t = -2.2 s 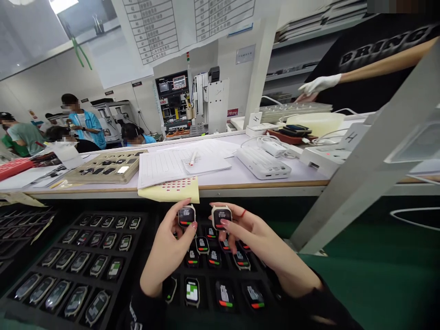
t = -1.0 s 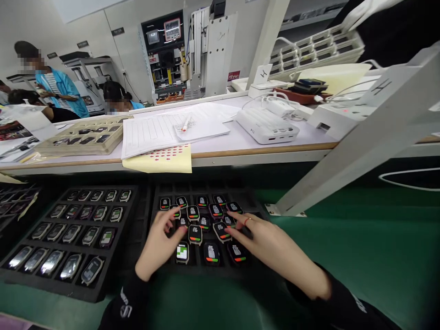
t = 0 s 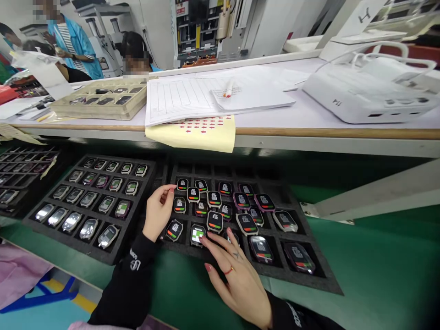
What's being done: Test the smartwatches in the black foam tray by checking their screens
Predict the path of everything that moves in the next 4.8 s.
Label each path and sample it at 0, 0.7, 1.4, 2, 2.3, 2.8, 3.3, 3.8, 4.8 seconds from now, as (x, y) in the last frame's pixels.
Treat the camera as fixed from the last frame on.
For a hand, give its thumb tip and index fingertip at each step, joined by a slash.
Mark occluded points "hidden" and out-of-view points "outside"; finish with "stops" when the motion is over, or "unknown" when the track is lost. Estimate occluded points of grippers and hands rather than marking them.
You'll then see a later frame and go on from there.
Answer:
left hand: (174, 190)/(178, 188) (179, 194)/(183, 191) (178, 195)/(183, 192) (180, 196)/(185, 193) (179, 195)/(184, 193) (192, 207)/(195, 211) (197, 209)/(191, 223) (201, 214)/(195, 228) (169, 193)/(173, 187)
right hand: (210, 261)/(200, 238) (206, 260)/(205, 231) (208, 260)/(211, 229) (207, 261)/(209, 230) (211, 260)/(212, 230) (212, 260)/(209, 233) (212, 259)/(207, 232) (209, 259)/(207, 231) (215, 280)/(197, 275)

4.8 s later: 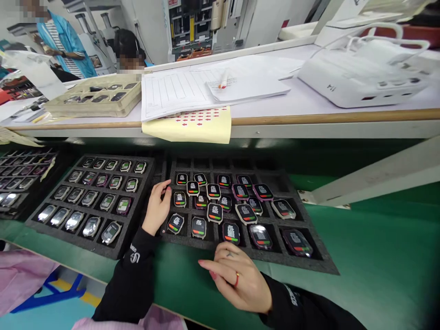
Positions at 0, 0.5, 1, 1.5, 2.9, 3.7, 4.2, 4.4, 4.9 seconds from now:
black foam tray: (227, 205) (227, 205) (225, 201) (225, 203) (202, 194) (212, 208) (222, 207) (224, 207) (231, 206)
left hand: (169, 188)/(172, 181) (176, 190)/(174, 179) stops
right hand: (216, 267)/(198, 263) (288, 243)/(274, 236) (321, 214)/(311, 200) (315, 210)/(308, 196) unknown

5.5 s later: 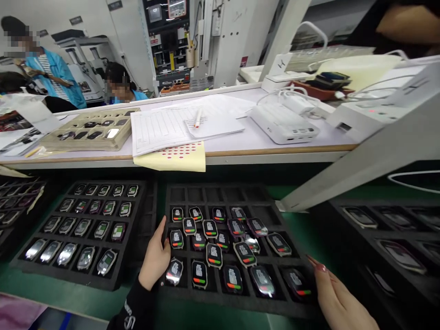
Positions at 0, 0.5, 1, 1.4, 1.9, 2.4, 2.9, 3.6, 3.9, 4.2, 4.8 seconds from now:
purple smartwatch: (236, 228) (236, 228) (236, 228) (236, 228) (235, 232) (233, 229) (214, 194) stops
left hand: (167, 237)/(165, 216) (179, 230)/(175, 208) (185, 231)/(186, 214) (186, 231)/(187, 216) (188, 230)/(187, 215) (171, 233)/(174, 224) (150, 248)/(154, 240) (151, 249)/(153, 240) (152, 249)/(154, 239) (150, 251)/(155, 243) (150, 252)/(157, 247)
right hand: (314, 263)/(302, 263) (294, 247)/(285, 233) (255, 237)/(249, 220) (252, 242)/(241, 220) (246, 239)/(231, 220) (239, 235)/(224, 222) (211, 199)/(209, 191) (262, 216)/(250, 207) (271, 240)/(265, 217) (290, 253)/(297, 226) (256, 236)/(251, 213)

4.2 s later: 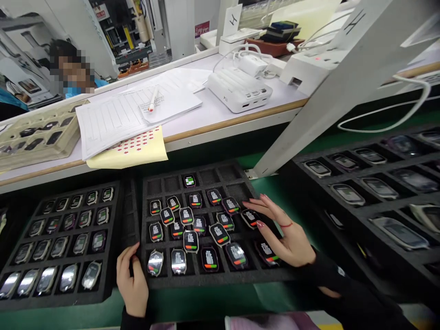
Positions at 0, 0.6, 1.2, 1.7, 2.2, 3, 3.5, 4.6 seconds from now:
purple smartwatch: (230, 205) (230, 205) (231, 207) (233, 209) (245, 192) (243, 193) (240, 190) (236, 194)
right hand: (258, 221)/(259, 196) (230, 212)/(222, 192) (229, 213)/(223, 196) (229, 213)/(223, 199) (243, 196)/(238, 183) (239, 198)/(234, 183) (235, 195)/(232, 178) (225, 248)/(210, 233)

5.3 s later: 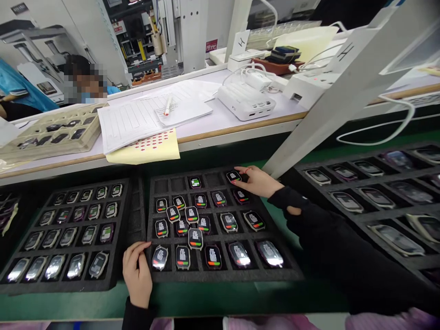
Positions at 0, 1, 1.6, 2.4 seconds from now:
silver smartwatch: (195, 238) (195, 238) (211, 214) (215, 179)
silver smartwatch: (173, 214) (173, 213) (174, 215) (158, 185)
left hand: (140, 251)/(149, 245) (177, 217)/(177, 202) (177, 221)/(179, 204) (163, 188)/(157, 175)
right hand: (233, 180)/(235, 179) (199, 253)/(191, 228) (212, 223)/(203, 207) (195, 211)/(190, 197)

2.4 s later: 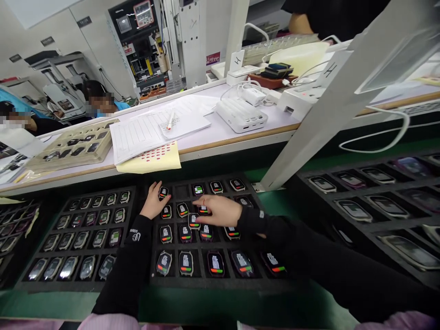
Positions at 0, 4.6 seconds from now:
silver smartwatch: (195, 221) (184, 189)
black foam tray: (207, 231) (231, 245)
left hand: (168, 195)/(162, 183) (154, 270)/(152, 232)

